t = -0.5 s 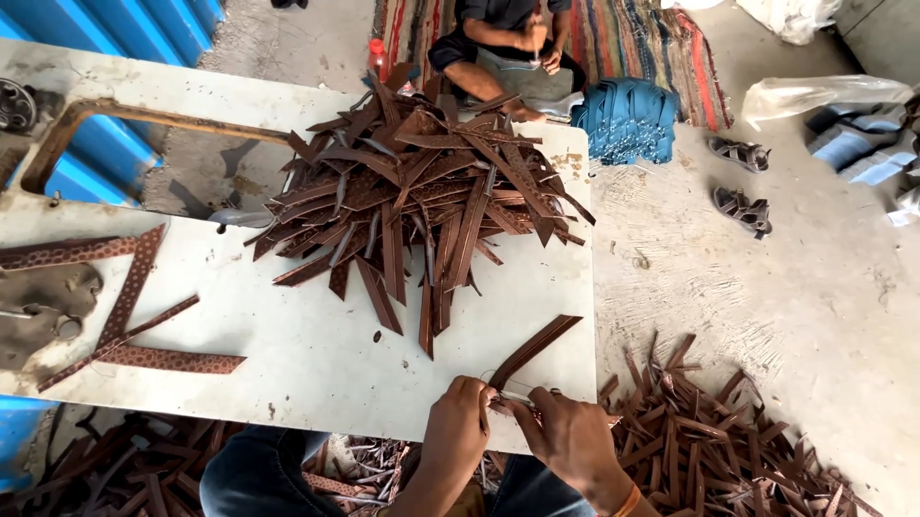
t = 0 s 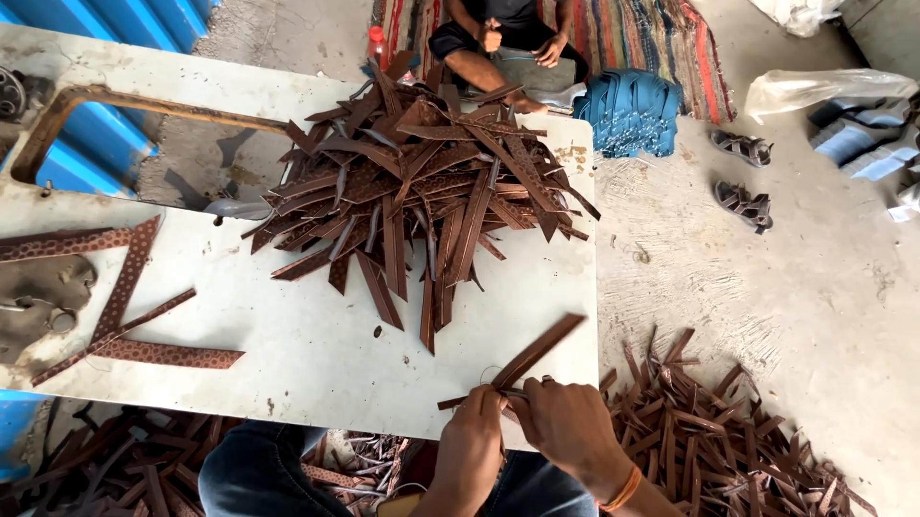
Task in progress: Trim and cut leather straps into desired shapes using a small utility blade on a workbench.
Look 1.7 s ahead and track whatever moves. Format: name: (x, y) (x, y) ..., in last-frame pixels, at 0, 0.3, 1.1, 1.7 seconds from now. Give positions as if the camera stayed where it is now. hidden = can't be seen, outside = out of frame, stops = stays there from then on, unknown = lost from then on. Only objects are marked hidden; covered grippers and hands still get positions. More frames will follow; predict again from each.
brown leather strap: (529, 356) (530, 360) (531, 358) (513, 344)

